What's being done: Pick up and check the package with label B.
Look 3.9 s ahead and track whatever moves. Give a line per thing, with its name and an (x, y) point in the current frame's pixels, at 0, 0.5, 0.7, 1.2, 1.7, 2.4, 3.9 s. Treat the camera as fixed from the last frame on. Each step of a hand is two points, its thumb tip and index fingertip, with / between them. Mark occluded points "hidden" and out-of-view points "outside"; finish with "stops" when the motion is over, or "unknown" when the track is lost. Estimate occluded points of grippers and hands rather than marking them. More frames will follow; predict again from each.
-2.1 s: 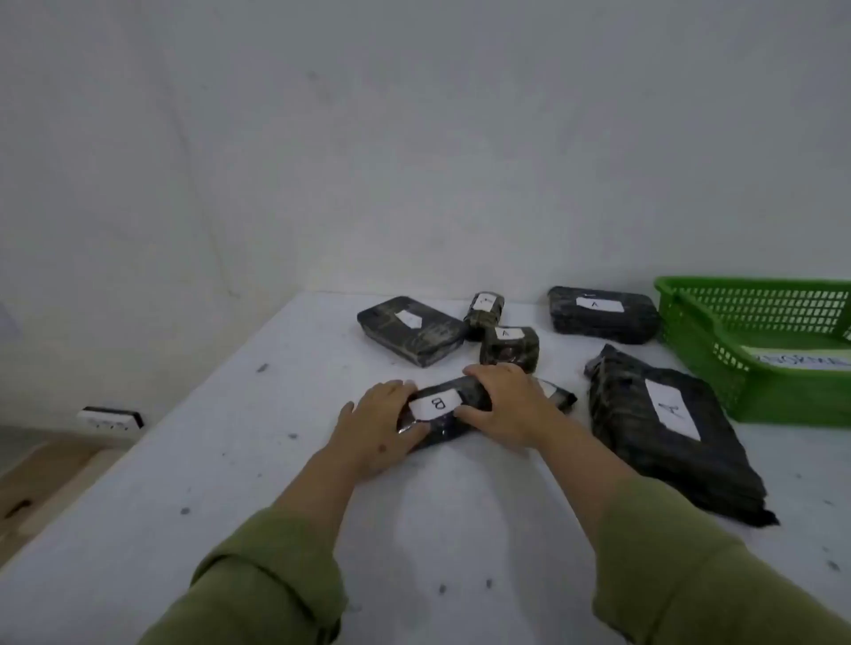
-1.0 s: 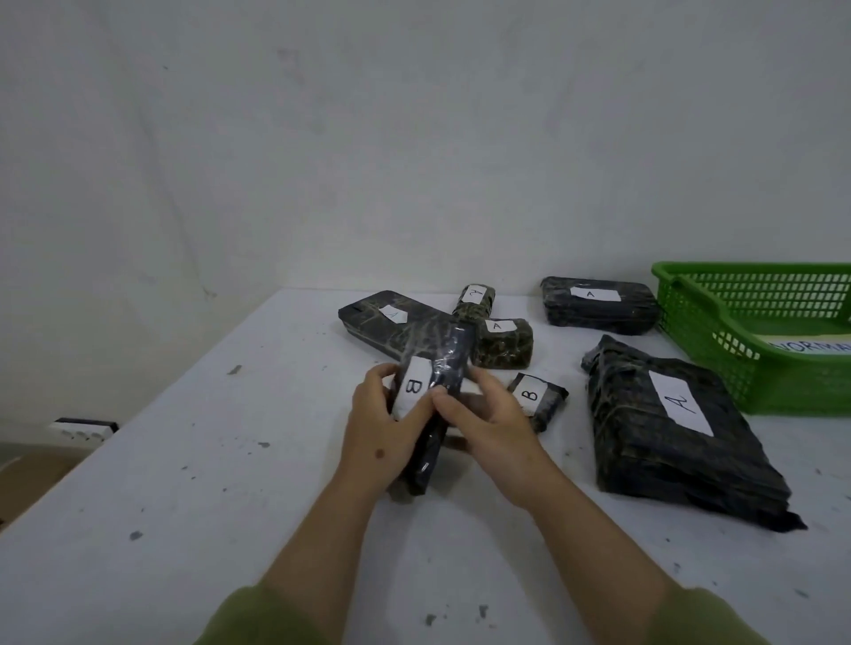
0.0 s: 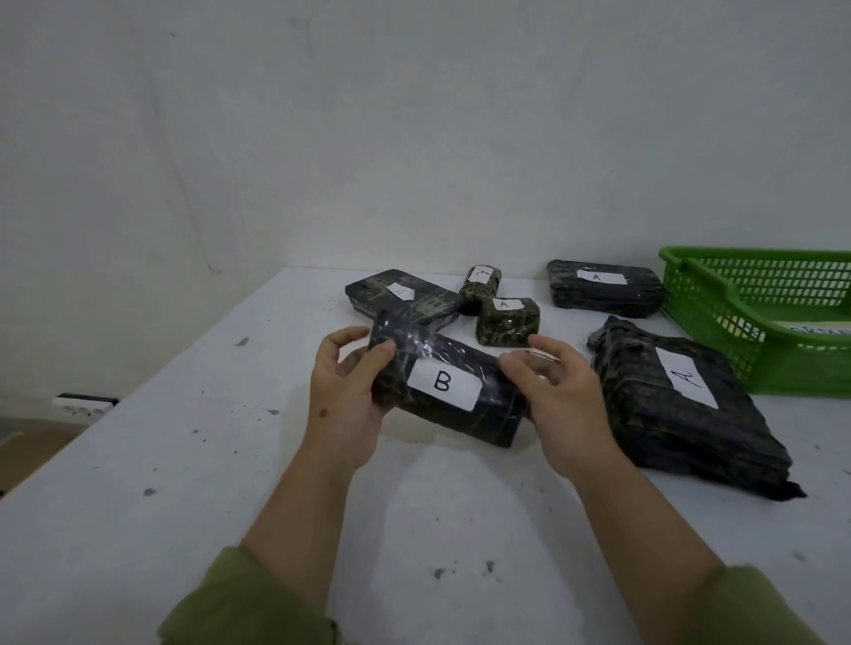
long black package labeled B: (445, 380) (452, 370) (456, 378) (455, 378) (464, 363) (495, 384) (511, 349)
left hand: (389, 343)/(376, 329) (389, 350)/(387, 323) (408, 353)/(409, 340) (401, 350)/(403, 343) (487, 412)/(452, 325) (475, 420)/(438, 338) (468, 373)/(489, 342)
right hand: (499, 356)/(519, 335) (532, 336)/(510, 336) (517, 342)/(504, 340) (530, 336)/(500, 339) (516, 339)/(499, 335) (508, 367)/(512, 338) (488, 357)/(535, 310)

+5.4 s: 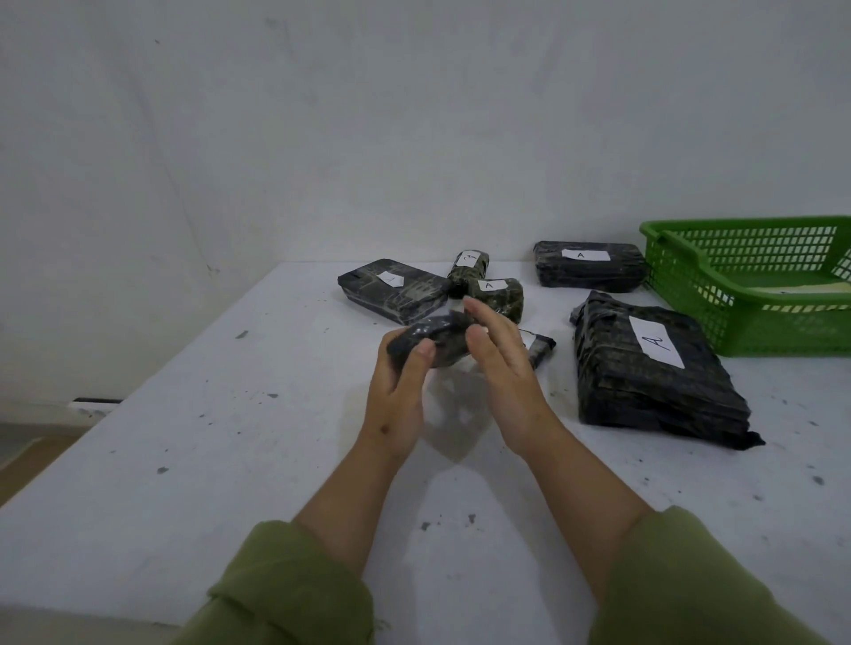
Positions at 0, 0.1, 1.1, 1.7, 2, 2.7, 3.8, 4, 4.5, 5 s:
long black package labeled B: (436, 340) (441, 333) (450, 357) (447, 346) (441, 345) (446, 340) (447, 350) (451, 346) (438, 337) (435, 340)
left hand: (433, 338)/(432, 325) (412, 325)/(417, 316) (398, 336)/(389, 324) (413, 362)/(371, 301) (407, 360)/(367, 303) (412, 356)/(382, 304) (448, 362)/(442, 324) (446, 357)/(432, 316) (344, 324)/(386, 320) (382, 336)/(379, 326)
right hand: (457, 319)/(456, 297) (469, 322)/(488, 287) (494, 321)/(496, 321) (488, 336)/(495, 295) (477, 357)/(489, 297) (471, 352)/(482, 316) (472, 330)/(468, 332) (488, 321)/(471, 317) (486, 338)/(493, 320) (470, 350)/(487, 304)

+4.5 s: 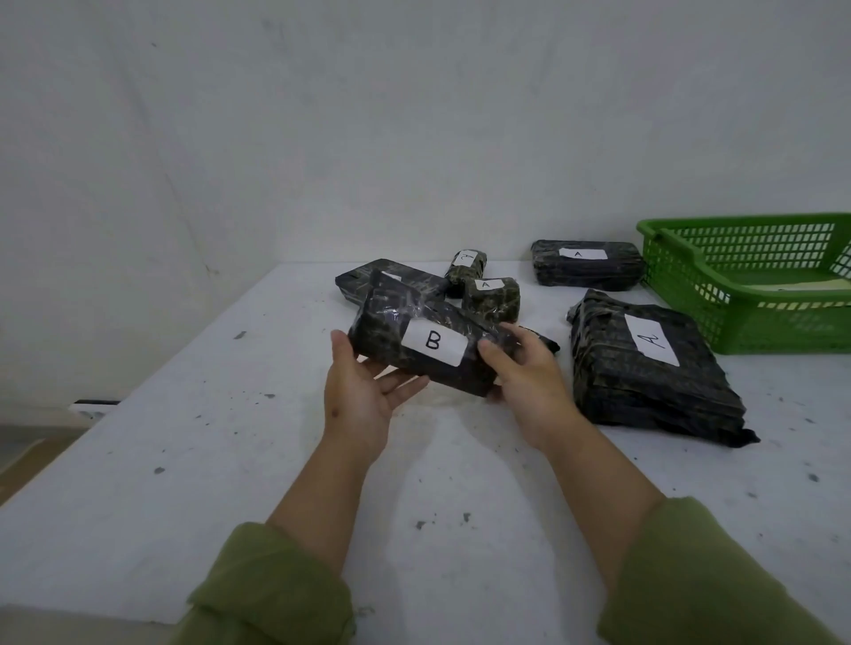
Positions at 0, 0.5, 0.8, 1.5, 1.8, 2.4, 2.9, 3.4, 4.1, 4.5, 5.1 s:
long black package labeled B: (433, 336) (429, 340) (438, 334) (433, 330) (435, 341) (436, 356) (434, 334) (434, 328) (424, 343) stops
left hand: (340, 324)/(381, 320) (377, 336)/(374, 326) (401, 340)/(390, 316) (398, 340)/(377, 317) (388, 343)/(374, 328) (389, 340)/(390, 327) (396, 346)/(348, 294) (433, 325)/(432, 304) (414, 329)/(421, 324) (416, 328)/(420, 325) (406, 324)/(419, 335)
right hand: (481, 338)/(488, 319) (464, 350)/(482, 303) (471, 351)/(494, 290) (471, 368)/(493, 292) (485, 338)/(496, 295) (488, 331)/(481, 321) (470, 339)/(479, 316) (435, 342)/(437, 293) (445, 331)/(439, 328) (444, 331)/(436, 325) (433, 345)/(431, 324)

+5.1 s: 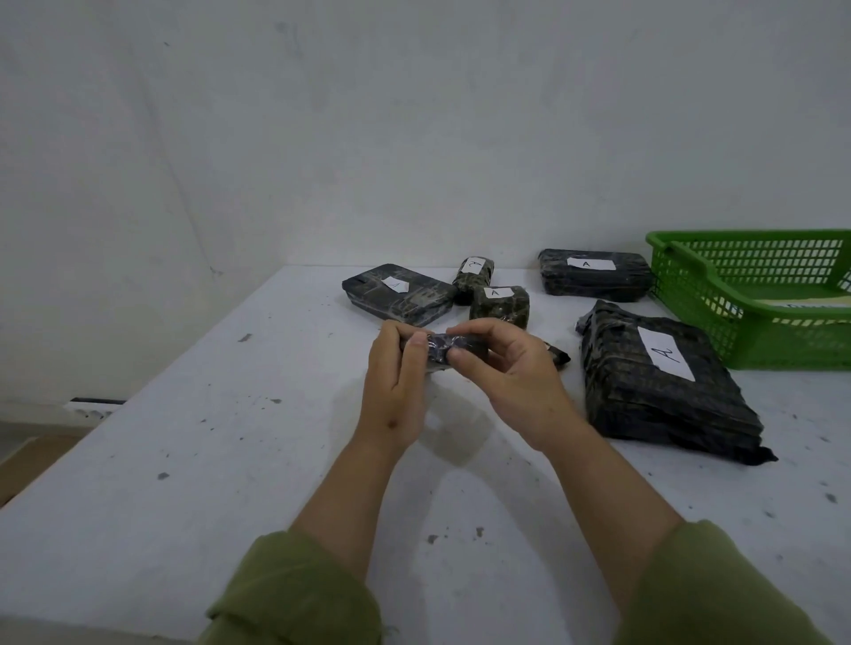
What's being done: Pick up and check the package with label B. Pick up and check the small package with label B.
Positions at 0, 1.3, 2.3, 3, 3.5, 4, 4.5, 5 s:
long black package labeled B: (445, 350) (446, 336) (367, 355) (357, 353) stops
small black package labeled B: (556, 356) (556, 356) (556, 356) (496, 360) (480, 343) (481, 346) (477, 334) (481, 338)
left hand: (421, 332)/(432, 344) (406, 355)/(398, 318) (337, 348)/(318, 320) (479, 349)/(480, 331) (471, 334)/(471, 324) (470, 338)/(470, 327) (460, 337)/(456, 311) (473, 333)/(450, 296)
right hand: (447, 354)/(447, 333) (490, 343)/(507, 305) (404, 372)/(406, 334) (491, 365)/(526, 322) (500, 331)/(501, 328) (506, 324)/(504, 329) (497, 340)/(502, 316) (505, 348)/(493, 303)

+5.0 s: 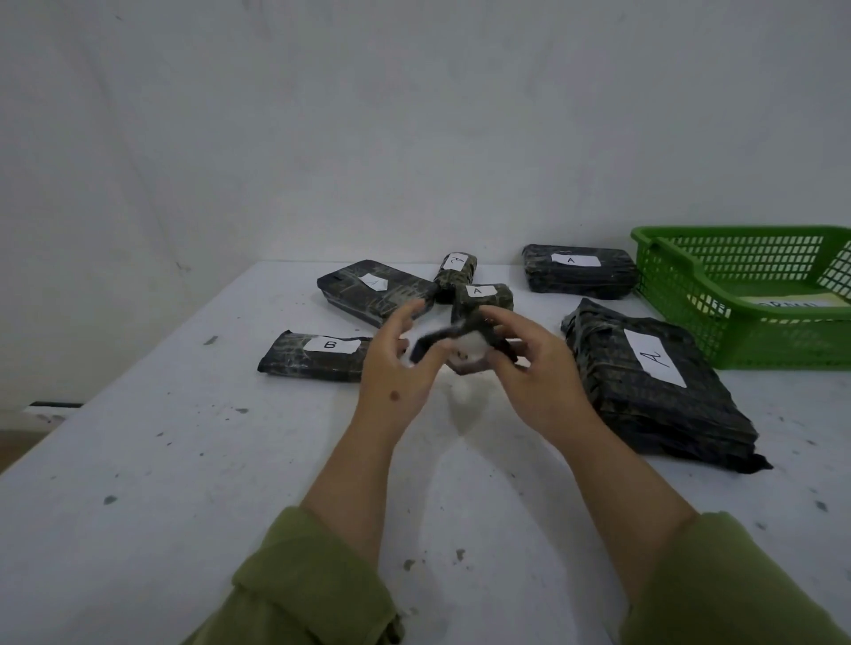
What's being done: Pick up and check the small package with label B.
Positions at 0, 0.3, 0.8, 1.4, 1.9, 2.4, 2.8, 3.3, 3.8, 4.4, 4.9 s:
small black package labeled B: (463, 342) (456, 344) (468, 342) (466, 348) (469, 350) (478, 345) (481, 336) (511, 324) (694, 240) (682, 270) (681, 285)
left hand: (454, 337)/(429, 297) (446, 328)/(450, 327) (463, 331)/(464, 326) (459, 342)/(463, 334) (443, 333)/(448, 322) (453, 353)/(456, 335) (452, 348)/(451, 323) (475, 331)/(485, 307) (671, 215)/(672, 214) (709, 271)/(670, 230) (720, 252)/(671, 227)
right hand: (488, 352)/(475, 305) (462, 339)/(470, 300) (478, 328)/(467, 327) (478, 329)/(462, 330) (475, 339)/(479, 306) (466, 370)/(488, 311) (466, 359)/(500, 302) (522, 344)/(523, 275) (718, 271)/(699, 242) (695, 270)/(679, 264) (689, 287)/(670, 278)

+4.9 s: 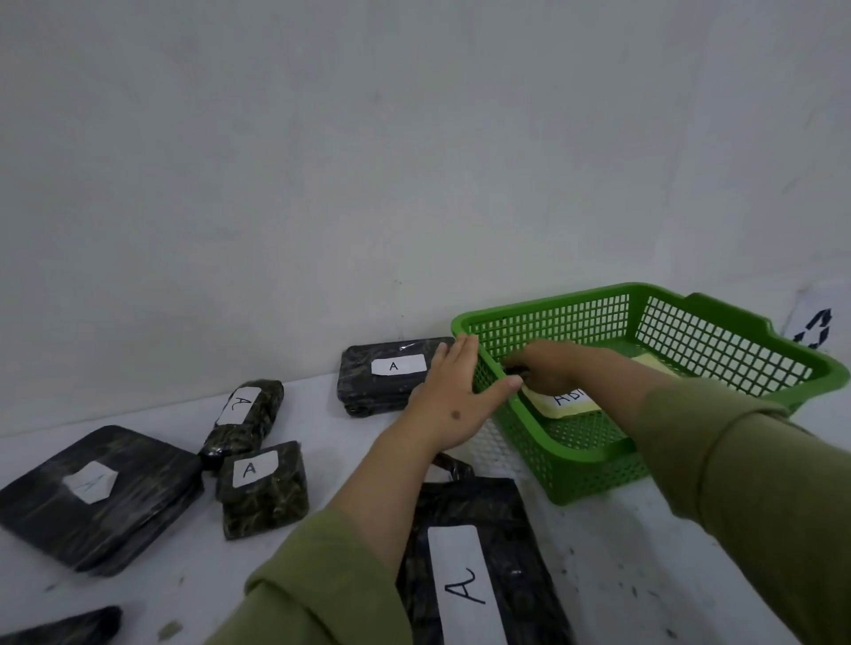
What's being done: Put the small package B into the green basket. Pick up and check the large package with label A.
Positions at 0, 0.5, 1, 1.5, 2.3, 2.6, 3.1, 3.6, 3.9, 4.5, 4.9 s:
small black package labeled B: (516, 371) (534, 392) stops
large black package labeled A: (481, 575) (481, 575) outside outside outside (233, 591) (218, 598) (218, 619) (227, 612) (209, 630) (208, 630)
left hand: (528, 373)/(480, 329) (387, 496)/(353, 454) outside outside outside outside/(91, 611) outside/(99, 643) outside/(53, 644) outside/(81, 618) outside outside/(81, 630)
right hand: (522, 376)/(504, 362) (426, 496)/(409, 448) (385, 569)/(418, 501) (295, 586)/(343, 476) outside/(308, 511) (306, 628)/(338, 483) outside/(321, 499) outside/(291, 540) outside/(297, 539) outside/(288, 561) outside/(247, 552)

